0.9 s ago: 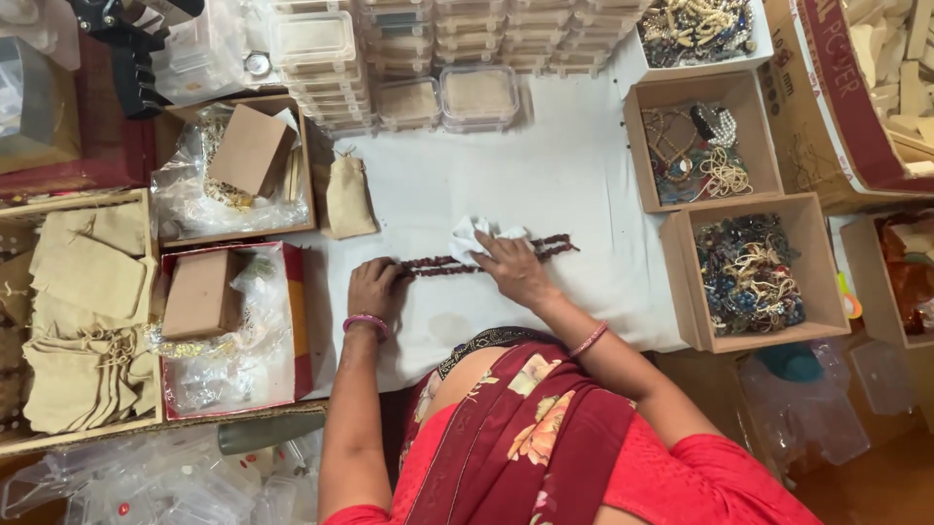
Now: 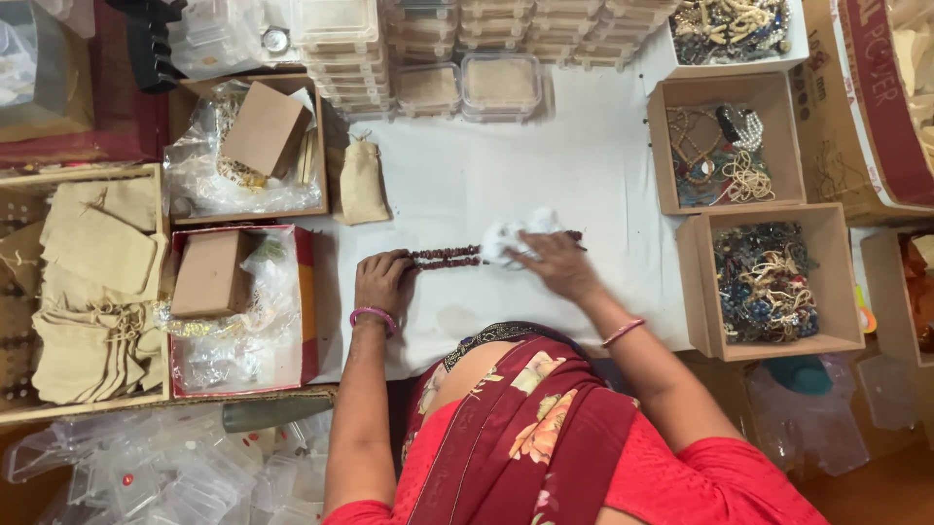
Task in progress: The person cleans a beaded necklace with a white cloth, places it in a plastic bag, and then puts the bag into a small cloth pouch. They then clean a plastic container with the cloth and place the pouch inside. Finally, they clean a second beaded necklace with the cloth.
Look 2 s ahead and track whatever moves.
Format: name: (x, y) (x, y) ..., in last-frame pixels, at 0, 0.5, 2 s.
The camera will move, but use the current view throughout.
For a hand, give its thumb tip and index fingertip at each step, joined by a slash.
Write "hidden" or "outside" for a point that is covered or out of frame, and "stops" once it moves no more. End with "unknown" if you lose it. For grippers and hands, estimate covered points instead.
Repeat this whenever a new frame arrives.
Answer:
white cloth: (517, 238) (496, 223) (536, 178)
right hand: (532, 258)/(506, 247) (507, 227)/(485, 225) (550, 205)/(535, 184)

